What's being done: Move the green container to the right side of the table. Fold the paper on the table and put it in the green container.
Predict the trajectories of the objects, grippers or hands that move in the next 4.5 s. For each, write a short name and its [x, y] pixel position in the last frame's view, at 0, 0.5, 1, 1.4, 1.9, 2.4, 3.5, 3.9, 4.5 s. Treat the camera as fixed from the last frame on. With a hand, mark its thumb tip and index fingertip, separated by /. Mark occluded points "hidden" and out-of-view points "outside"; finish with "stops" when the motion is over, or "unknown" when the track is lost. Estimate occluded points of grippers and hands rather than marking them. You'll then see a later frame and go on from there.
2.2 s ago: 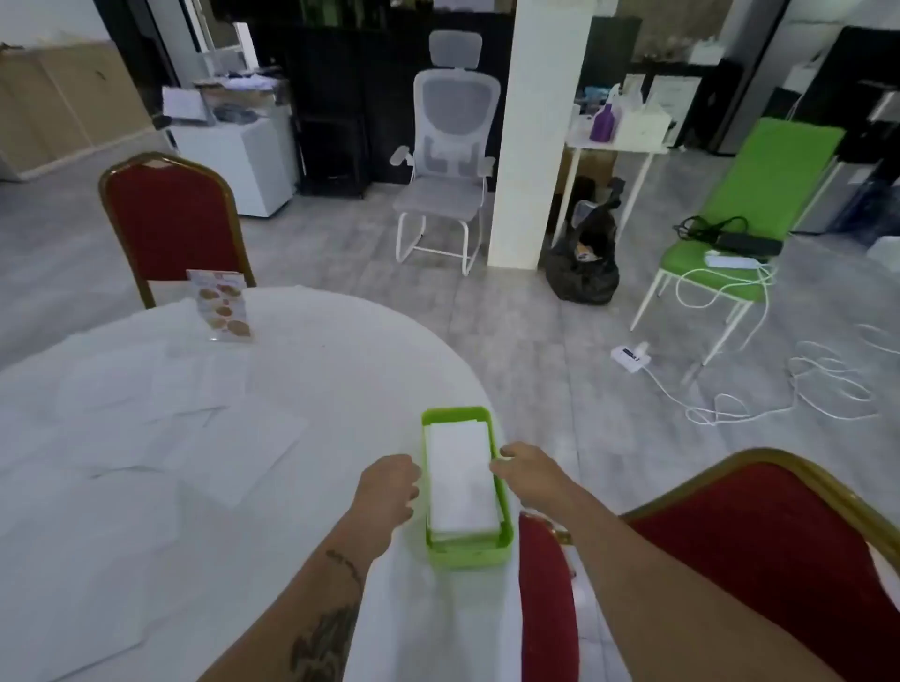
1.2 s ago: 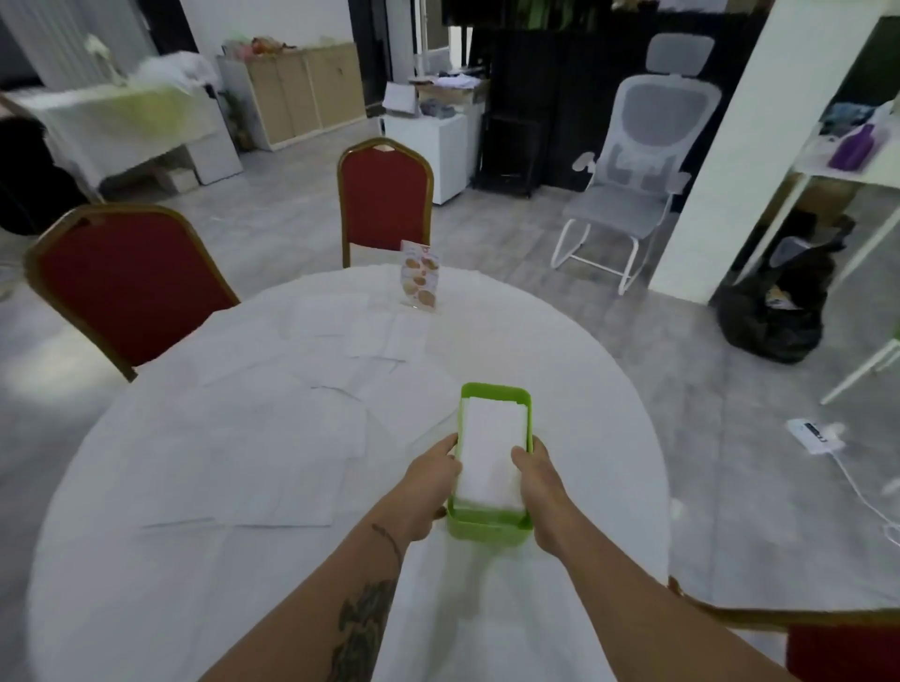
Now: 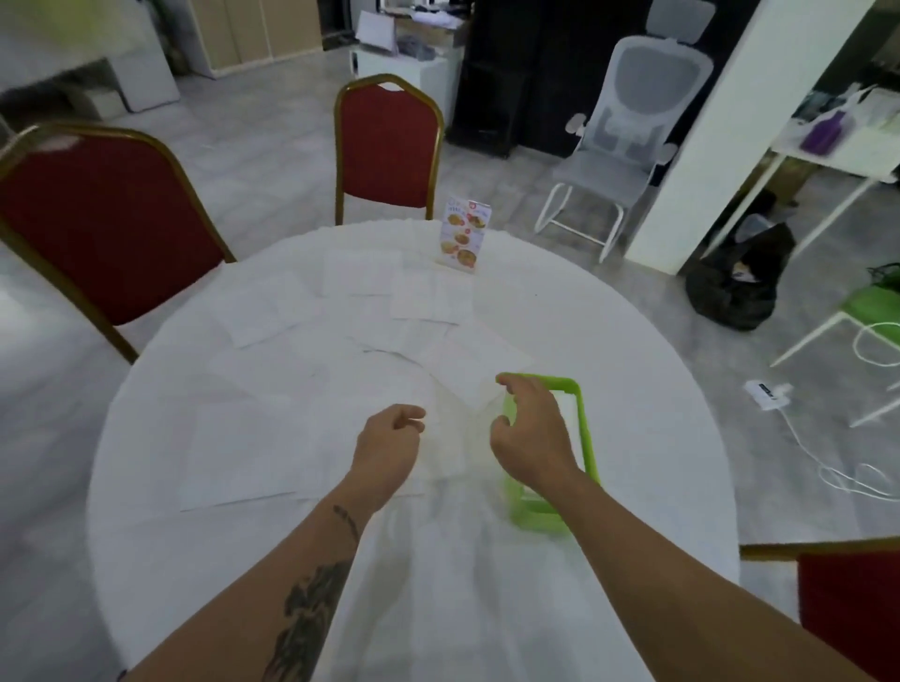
white paper napkin: [359, 444] [371, 444] [369, 443] [391, 447] [398, 472] [397, 476] [549, 440] [549, 431] [546, 440]
left hand: [408, 432]/[427, 415] [332, 494]/[331, 447] [332, 489]/[335, 446] [353, 477]/[355, 437] [358, 500]/[359, 458] [356, 524]/[370, 474] [503, 466]/[519, 443] [510, 455]/[513, 428] [515, 461]/[518, 429]
right hand: [502, 423]/[496, 381] [400, 471]/[423, 459] [402, 444]/[397, 442] [437, 412]/[428, 412] [436, 487]/[436, 458] [416, 474]/[411, 476] [577, 442]/[578, 417] [579, 423]/[573, 399] [570, 449]/[576, 416]

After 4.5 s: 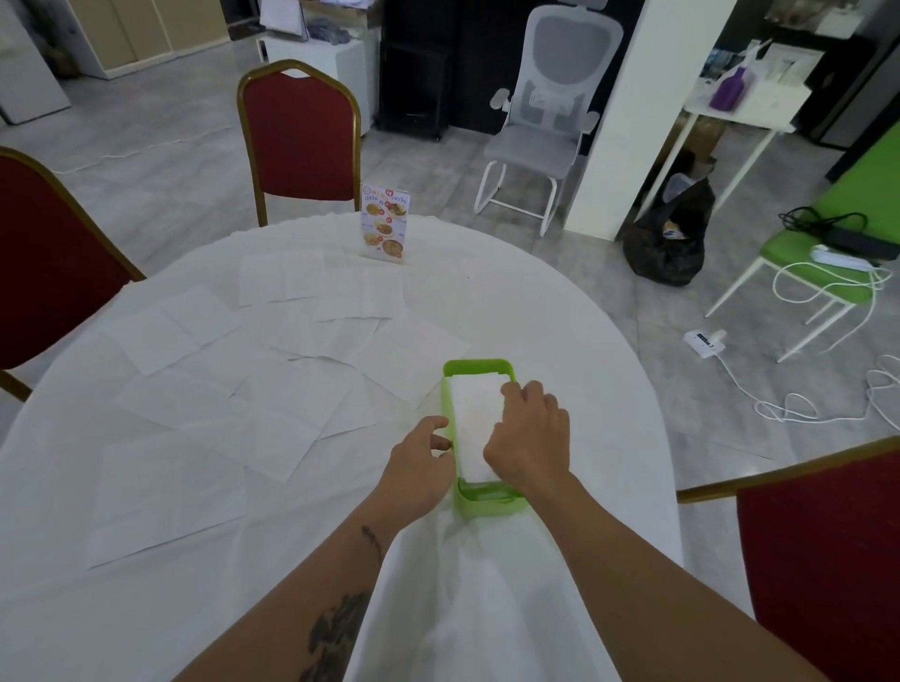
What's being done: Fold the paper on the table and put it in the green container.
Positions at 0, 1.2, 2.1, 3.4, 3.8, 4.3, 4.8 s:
white paper napkin: [270, 418] [279, 425] [320, 449] [318, 522] [323, 519] [459, 421] [485, 431]
left hand: [447, 453]/[450, 419] [281, 477]/[264, 440] [291, 499]/[298, 500] [297, 568]/[299, 522] [287, 559]/[300, 519] [409, 454]/[413, 423] [449, 461]/[461, 429]
right hand: [503, 431]/[506, 397] [330, 468]/[333, 436] [355, 442]/[344, 449] [348, 521]/[339, 506] [338, 500]/[337, 506] [491, 418]/[487, 414] [516, 434]/[522, 418]

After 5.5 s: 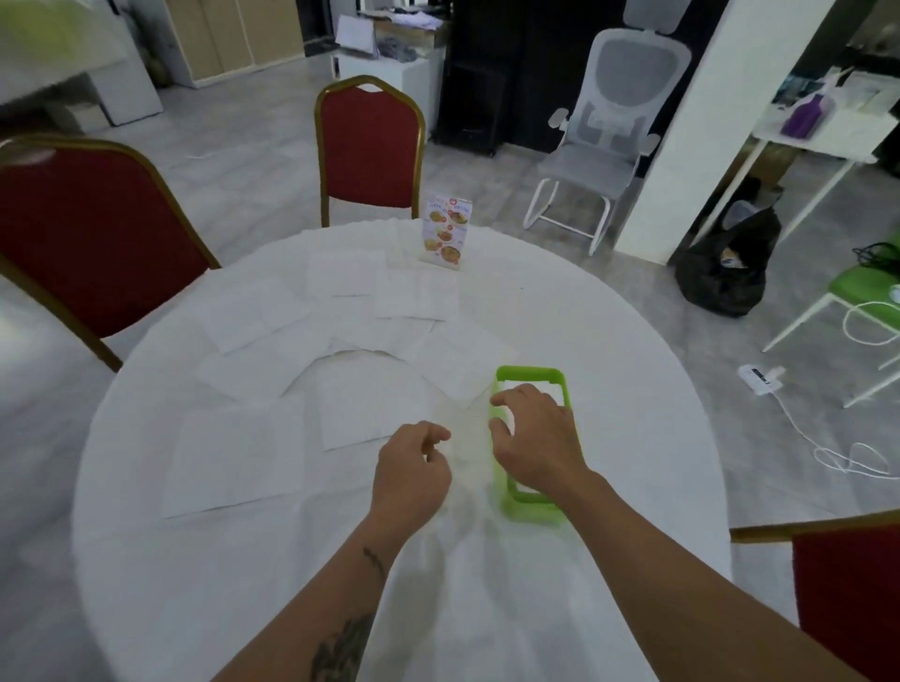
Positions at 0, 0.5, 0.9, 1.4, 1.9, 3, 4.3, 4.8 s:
white paper napkin: [236, 456] [236, 456] [240, 448] [314, 451] [376, 480] [544, 437] stops
left hand: [428, 451]/[452, 434] [304, 494]/[297, 459] [286, 474]/[277, 455] [345, 468]/[347, 476] [355, 492]/[356, 492] [510, 447]/[520, 422] [395, 437]/[373, 397] [404, 419]/[403, 395]
right hand: [496, 417]/[492, 398] [384, 473]/[385, 453] [389, 484]/[387, 466] [395, 473]/[391, 464] [395, 484]/[383, 486] [580, 433]/[565, 425] [443, 435]/[439, 411] [450, 449]/[454, 422]

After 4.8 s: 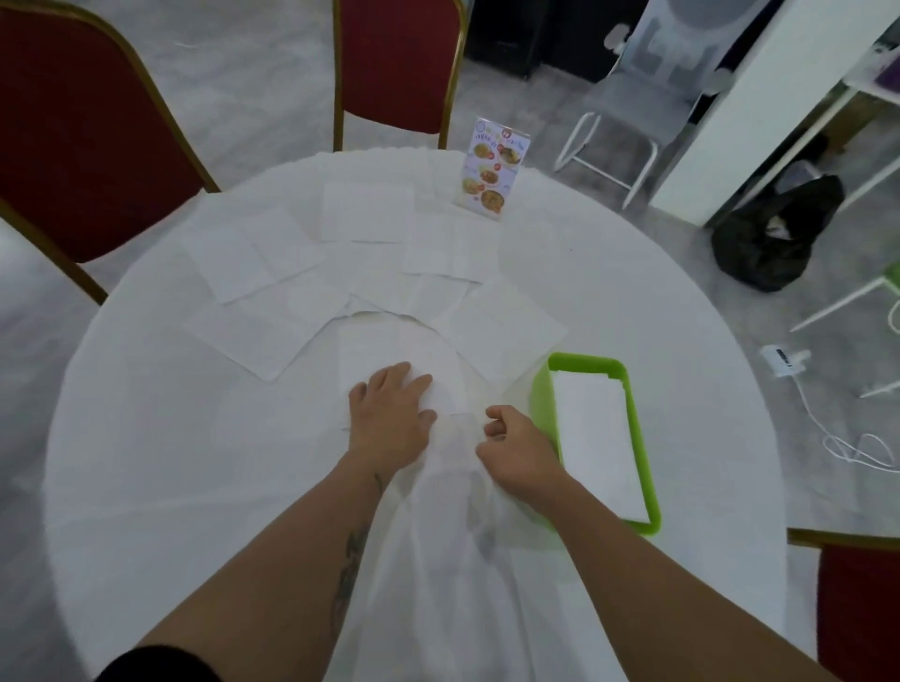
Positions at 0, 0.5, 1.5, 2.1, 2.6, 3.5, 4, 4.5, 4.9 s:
white paper napkin: [399, 368] [411, 391] [422, 443] [502, 418] [601, 448] [606, 431] stops
white paper napkin: [501, 332] [501, 332] [501, 332] [501, 332] [501, 332] [501, 332] [501, 332] [495, 339] [471, 370]
left hand: [430, 405]/[429, 374] [426, 415]/[429, 417] [385, 473]/[403, 439] [430, 436]/[462, 415] [548, 465]/[577, 441] [473, 416]/[498, 397] [454, 373]/[461, 349] [466, 378]/[476, 346] [428, 409]/[445, 382]
right hand: [484, 447]/[487, 411] [469, 410]/[468, 421] [444, 440]/[445, 427] [537, 402]/[530, 400] [636, 448]/[638, 426] [535, 430]/[532, 381] [486, 416]/[496, 386] [499, 399]/[518, 359] [490, 408]/[515, 369]

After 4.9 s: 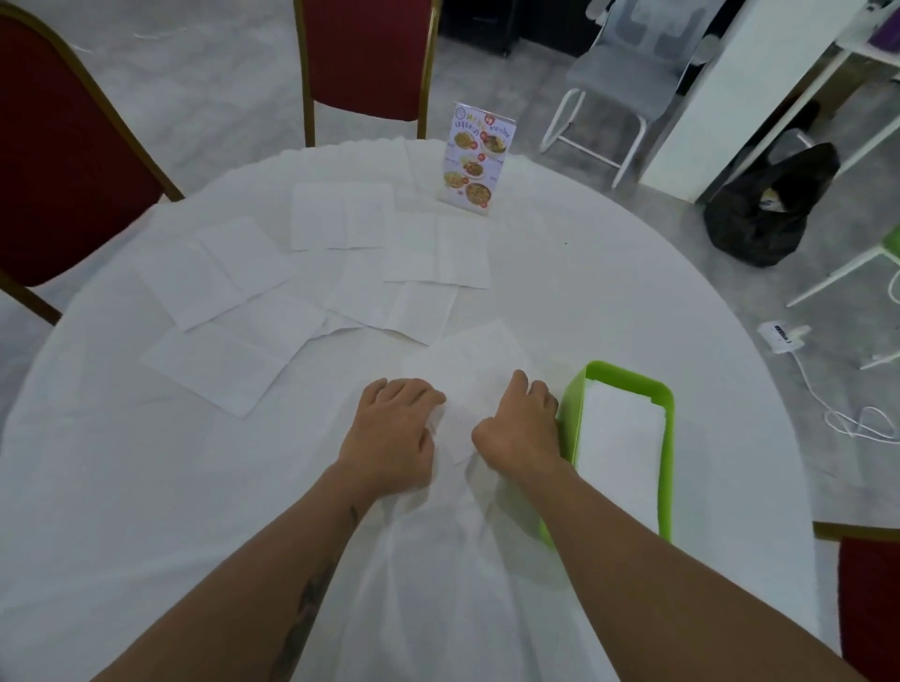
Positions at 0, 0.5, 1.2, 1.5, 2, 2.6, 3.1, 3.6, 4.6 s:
white paper napkin: [467, 385] [448, 406] [452, 407] [458, 400] [447, 414] [457, 420] [605, 449] [607, 459] [621, 438]
left hand: [423, 436]/[440, 402] [419, 443]/[438, 409] [408, 470]/[432, 418] [407, 456]/[434, 416] [391, 433]/[410, 393] [399, 443]/[425, 399] [560, 454]/[587, 423] [576, 496]/[603, 465] [334, 453]/[368, 427]
right hand: [490, 430]/[515, 383] [486, 429]/[477, 408] [478, 404]/[498, 389] [491, 400]/[496, 376] [484, 414]/[485, 390] [484, 410]/[493, 405] [662, 467]/[657, 448] [657, 474]/[683, 434] [465, 445]/[468, 393]

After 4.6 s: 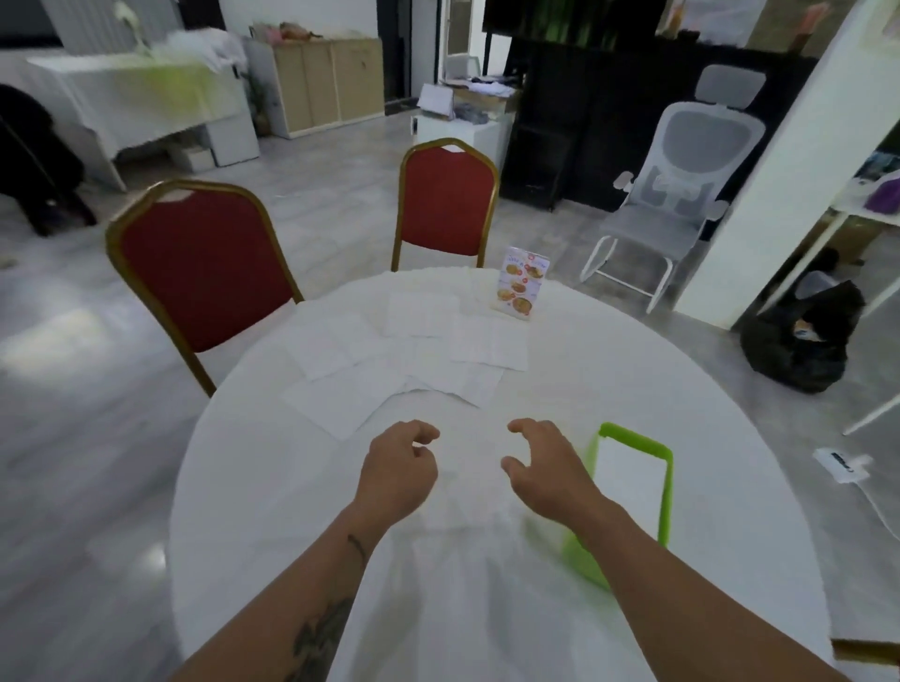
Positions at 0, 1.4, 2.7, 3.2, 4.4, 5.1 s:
white paper napkin: [457, 377] [452, 367] [489, 460] [452, 485] [505, 479] [632, 501]
left hand: [417, 450]/[440, 435] [427, 460]/[411, 429] [456, 497]/[457, 515] [411, 498]/[404, 493] [480, 468]/[472, 428] [605, 516]/[611, 482]
right hand: [505, 457]/[509, 425] [462, 394]/[464, 379] [516, 504]/[502, 467] [496, 509]/[482, 473] [533, 452]/[533, 420] [668, 482]/[671, 446]

